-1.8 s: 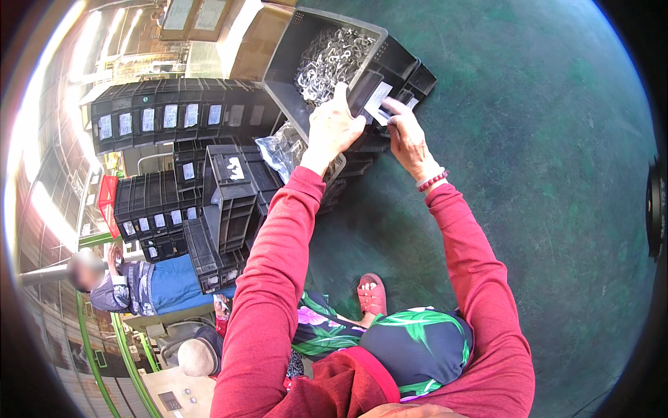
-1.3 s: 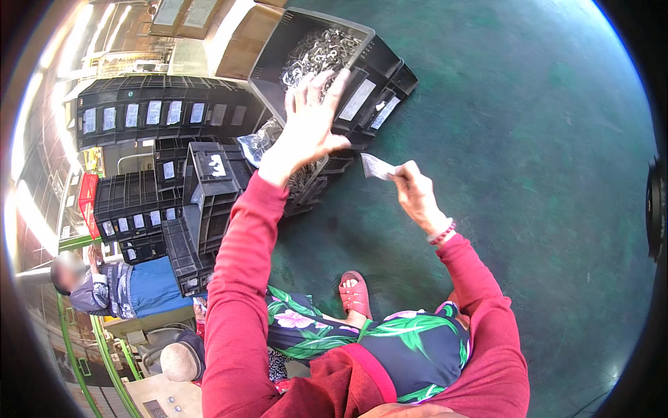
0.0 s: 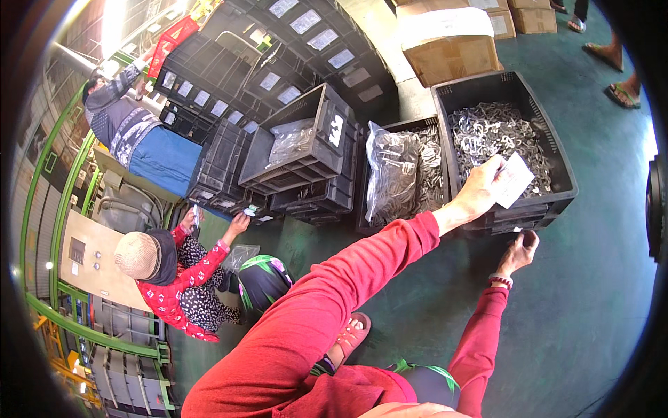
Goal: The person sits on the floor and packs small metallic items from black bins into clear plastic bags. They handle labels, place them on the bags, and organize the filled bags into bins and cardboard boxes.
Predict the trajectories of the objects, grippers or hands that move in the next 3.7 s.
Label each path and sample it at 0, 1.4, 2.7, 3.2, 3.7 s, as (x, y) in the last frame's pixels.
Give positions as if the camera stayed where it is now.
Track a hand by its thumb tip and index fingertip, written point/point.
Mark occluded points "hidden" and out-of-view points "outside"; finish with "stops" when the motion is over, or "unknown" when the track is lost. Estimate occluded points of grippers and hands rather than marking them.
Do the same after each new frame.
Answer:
white paper label: (511, 180) (510, 180) (438, 312) (379, 386) (369, 305)
white paper label: (518, 230) (516, 232) (463, 317) hidden hidden
left hand: (509, 173)/(506, 174) (504, 177)/(501, 177) (451, 311)/(457, 290) (368, 372)/(371, 361) (361, 299)/(378, 292)
right hand: (522, 232)/(527, 230) (516, 235)/(519, 231) (479, 302)/(480, 288) outside/(437, 404) outside

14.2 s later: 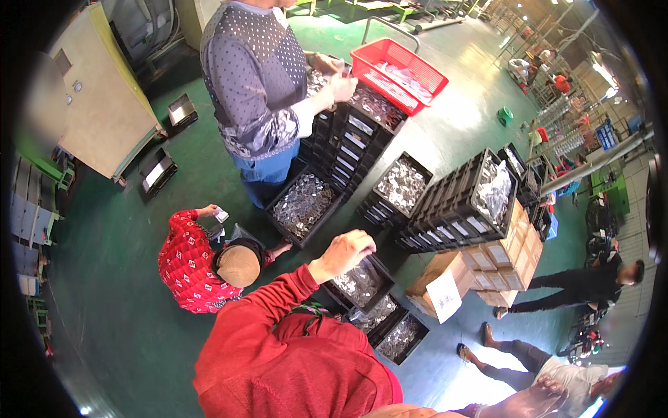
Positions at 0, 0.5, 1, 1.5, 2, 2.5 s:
black plastic bin of metal hooks: (401, 338) (401, 338) (401, 338) (401, 338) (401, 334) (422, 387)
left hand: (370, 253)/(370, 250) (337, 336)/(339, 330) (353, 312)/(357, 307) (310, 343)/(302, 321) (308, 362)/(310, 340) (309, 369)/(308, 348)
right hand: (551, 411)/(564, 389) (509, 393)/(517, 376) (476, 391)/(480, 391) (392, 369)/(381, 368) (384, 356)/(382, 356) outside

